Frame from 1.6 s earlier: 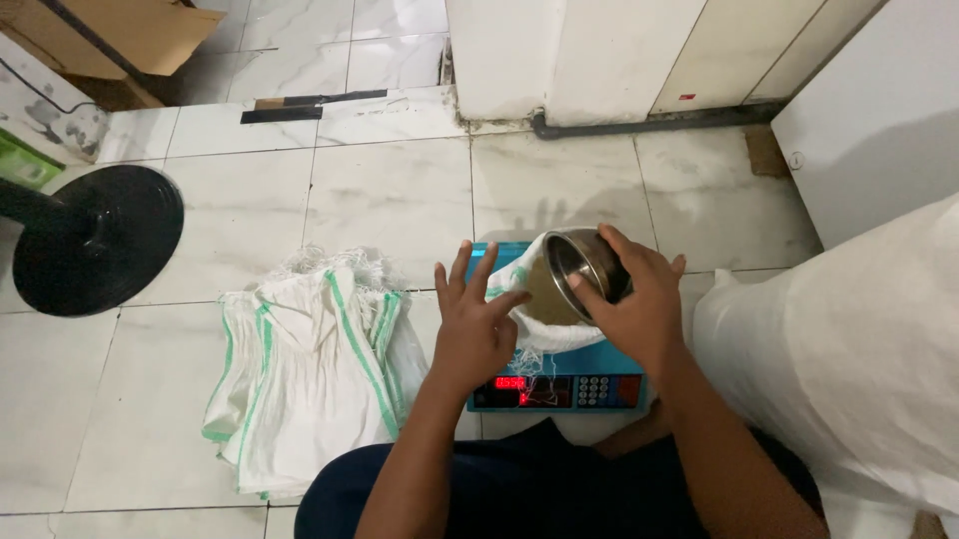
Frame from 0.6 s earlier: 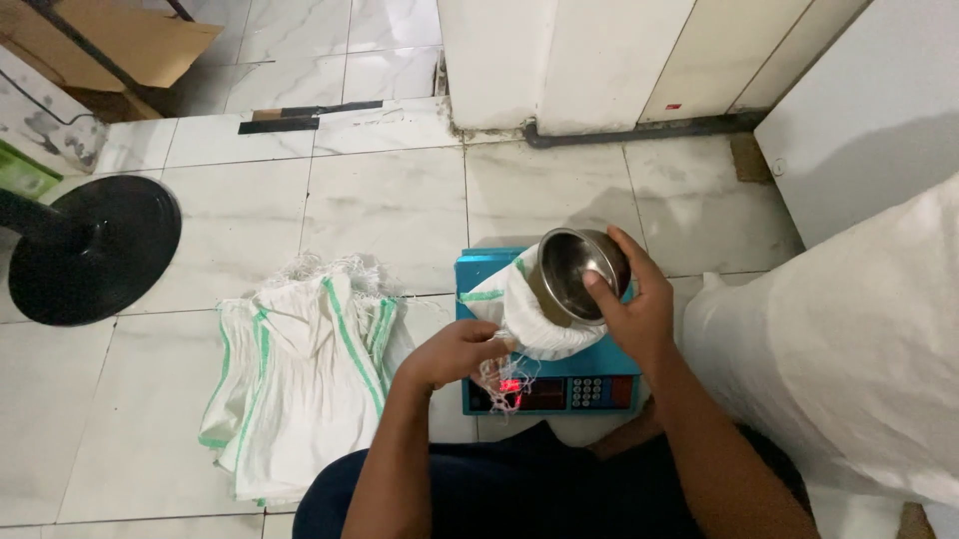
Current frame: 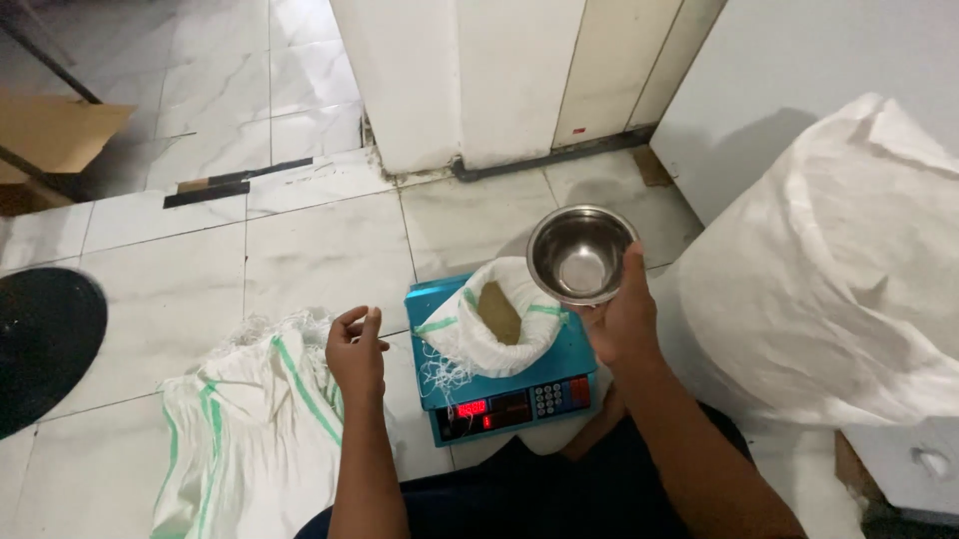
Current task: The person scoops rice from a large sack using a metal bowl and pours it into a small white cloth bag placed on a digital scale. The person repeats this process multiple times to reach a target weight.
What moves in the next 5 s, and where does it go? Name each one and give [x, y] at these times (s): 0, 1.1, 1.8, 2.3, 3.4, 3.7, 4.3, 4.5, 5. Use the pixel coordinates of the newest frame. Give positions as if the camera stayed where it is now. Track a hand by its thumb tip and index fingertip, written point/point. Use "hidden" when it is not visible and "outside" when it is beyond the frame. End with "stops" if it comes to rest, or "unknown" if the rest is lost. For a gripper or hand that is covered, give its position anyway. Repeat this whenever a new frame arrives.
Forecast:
metal bowl: [581, 256] hidden [860, 251] outside [524, 290] [512, 294] [518, 302] [515, 302] [510, 308]
small white bag with green stripes: [494, 319] [494, 319] [494, 319] [494, 319] [497, 344] [497, 341] [476, 326] stops
left hand: [376, 310]/[366, 312] [404, 328]/[409, 335] [401, 331]/[402, 339] [539, 383]/[521, 345] [490, 338]/[489, 336] [482, 355]/[482, 326] [471, 347]/[462, 288] [478, 346]/[459, 287] [468, 354]/[459, 292]
right hand: [642, 247]/[607, 243] [797, 262]/[803, 240] [870, 251]/[856, 252] outside [551, 251]/[525, 253] [542, 267]/[521, 258] [531, 277]/[534, 256] [527, 277]/[530, 256] [524, 279]/[529, 263]

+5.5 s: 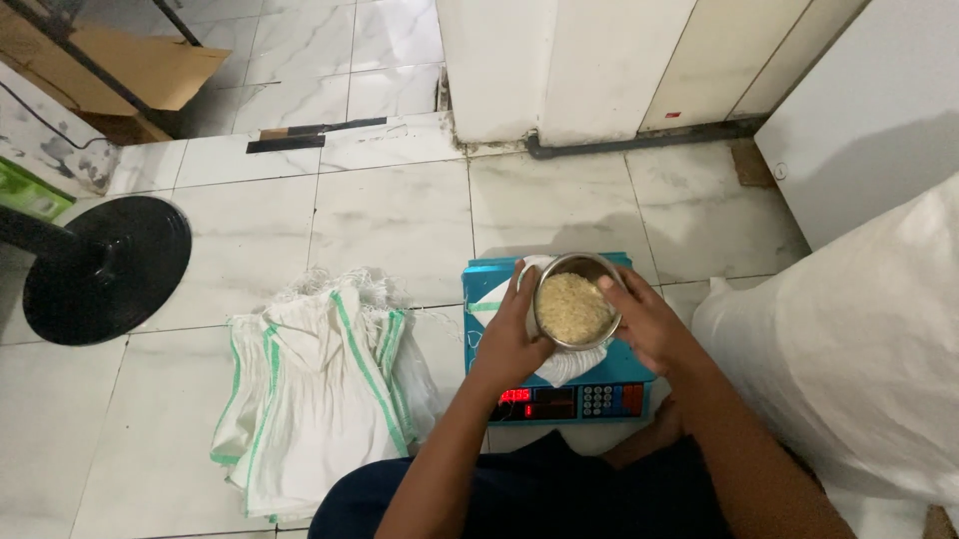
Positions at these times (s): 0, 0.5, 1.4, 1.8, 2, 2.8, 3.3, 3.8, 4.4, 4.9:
metal bowl: [578, 301] [583, 294] [576, 299] [584, 286] [585, 286] outside outside outside outside outside
small white bag with green stripes: [545, 329] [549, 319] [545, 312] [544, 311] [547, 313] [550, 303] stops
left hand: [544, 345]/[536, 265] [551, 351]/[539, 269] [548, 354]/[540, 270] [541, 349]/[534, 269] [552, 348]/[543, 270] [454, 307]/[455, 305] [429, 317]/[444, 330] [421, 327]/[432, 336] [416, 340]/[423, 349] [426, 341]/[439, 348]
right hand: [597, 265]/[602, 262] [586, 280]/[616, 254] [568, 303]/[598, 252] [569, 306]/[593, 248] [571, 310]/[595, 251] outside [931, 338]/[948, 281] outside outside outside

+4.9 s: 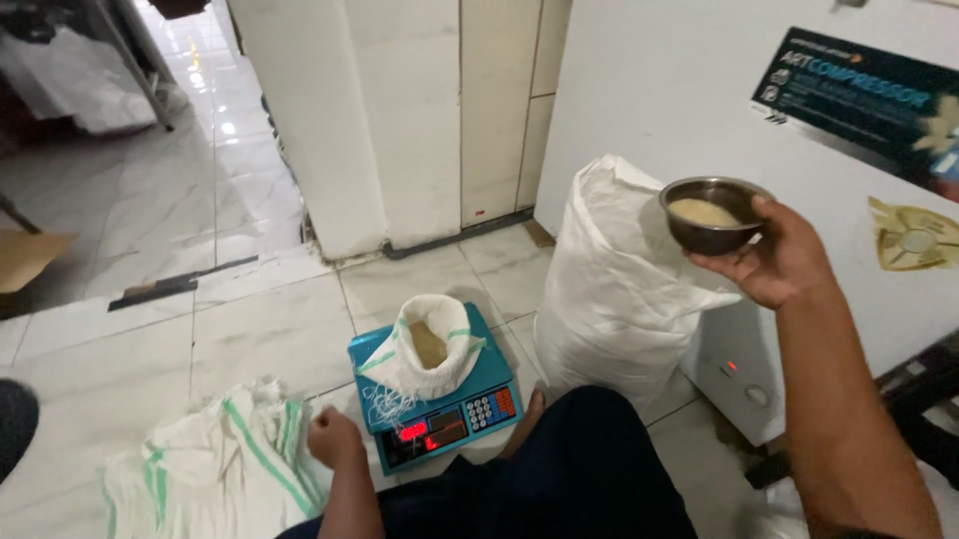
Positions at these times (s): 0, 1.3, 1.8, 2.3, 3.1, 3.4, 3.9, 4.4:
metal bowl: [715, 214] [441, 318] [438, 311] [439, 311] [429, 304] [426, 301] [472, 272] [659, 141]
left hand: [325, 412]/[339, 416] [399, 365]/[406, 348] [414, 368]/[419, 358] [400, 355]/[407, 350] [391, 353]/[401, 346] [396, 354]/[404, 345] [394, 369]/[398, 334] [357, 369]/[347, 357]
right hand: [753, 204]/[733, 193] [457, 297]/[452, 290] [443, 311]/[446, 281] [444, 318]/[441, 281] [433, 328]/[421, 280] [431, 325]/[420, 280] [491, 267]/[498, 269] [705, 138]/[681, 131]

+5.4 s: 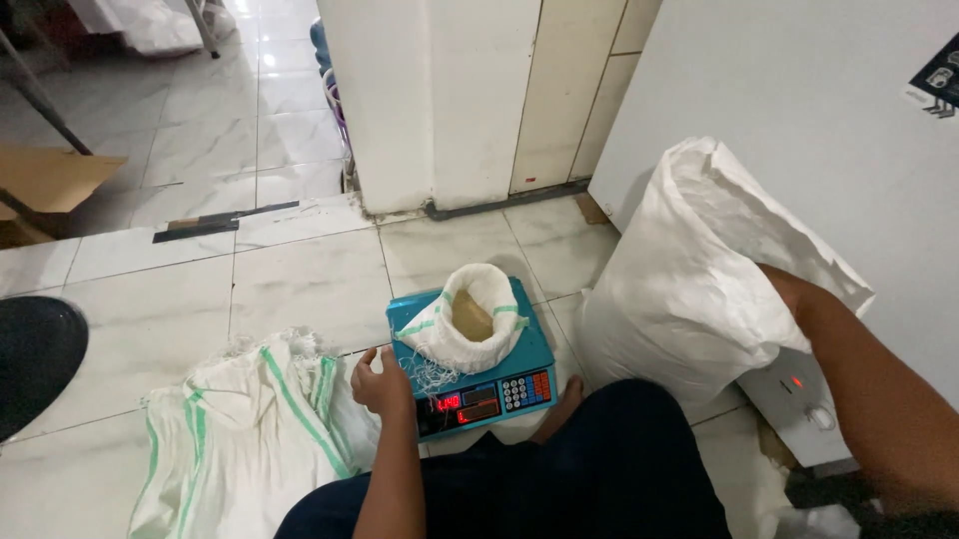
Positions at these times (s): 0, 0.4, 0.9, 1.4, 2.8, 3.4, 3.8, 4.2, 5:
metal bowl: [750, 223] [738, 243] [805, 181] [606, 185] [504, 280] [499, 283] [503, 279] [500, 284] [492, 283]
left hand: [385, 349]/[376, 353] [373, 357]/[372, 358] [386, 350]/[384, 349] [437, 352]/[444, 321] [448, 324]/[449, 308] stops
right hand: [714, 278]/[711, 278] [762, 247]/[745, 248] [851, 170]/[826, 159] [648, 161]/[608, 158] [517, 273]/[521, 250] [506, 281]/[514, 251] [509, 282]/[518, 249] [505, 289]/[513, 249] [492, 299]/[499, 253]

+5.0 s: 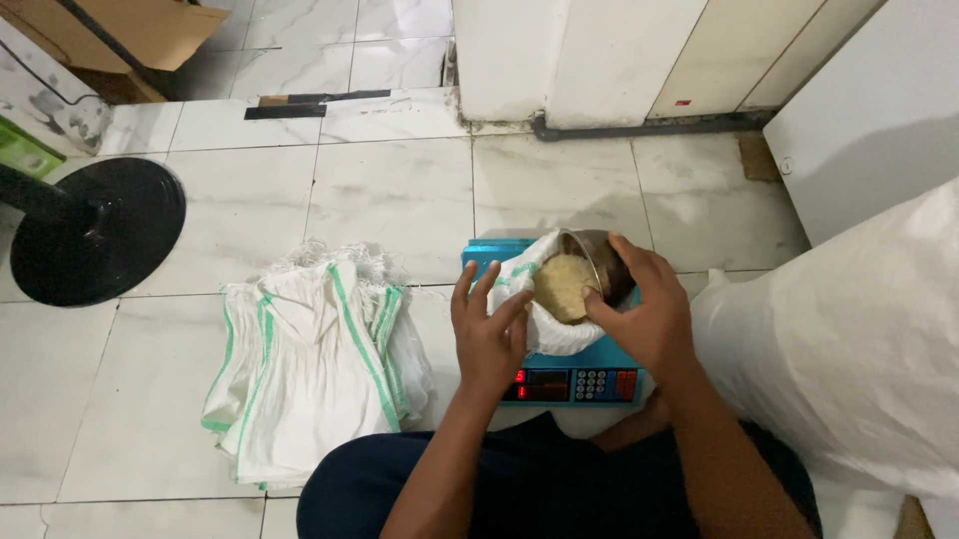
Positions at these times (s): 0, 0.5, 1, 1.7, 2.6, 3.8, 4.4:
metal bowl: [593, 271] [598, 264] [596, 263] [600, 258] [747, 234] hidden outside
small white bag with green stripes: [550, 296] [551, 300] [547, 304] [545, 301] [570, 305] [557, 279] [551, 278]
left hand: [521, 304]/[531, 294] [511, 310]/[528, 282] [505, 335]/[496, 308] [459, 285]/[454, 265] [559, 345]/[534, 291] [589, 340]/[561, 321] [634, 293]/[613, 303]
right hand: [587, 292]/[614, 233] [589, 290]/[614, 227] [609, 270]/[639, 228] [613, 267]/[643, 225] [856, 239]/[770, 229] outside outside

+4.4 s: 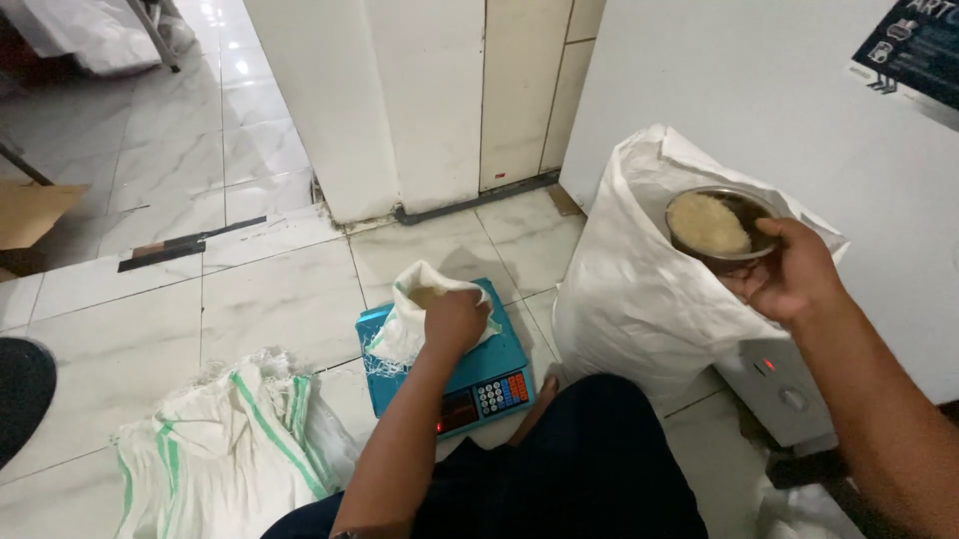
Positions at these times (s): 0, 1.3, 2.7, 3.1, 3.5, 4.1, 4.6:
metal bowl: [722, 228] [456, 249] [458, 286] stops
left hand: [487, 301]/[477, 315] [393, 316]/[408, 301] [405, 322]/[414, 316] [405, 324]/[417, 315] [400, 325]/[411, 316] [395, 325]/[406, 317] [400, 322]/[404, 313]
right hand: [756, 228]/[740, 217] [478, 224]/[462, 222] [464, 263]/[465, 253] [459, 266]/[461, 255] [459, 266]/[462, 253] [461, 266]/[469, 251] [461, 259]/[461, 257]

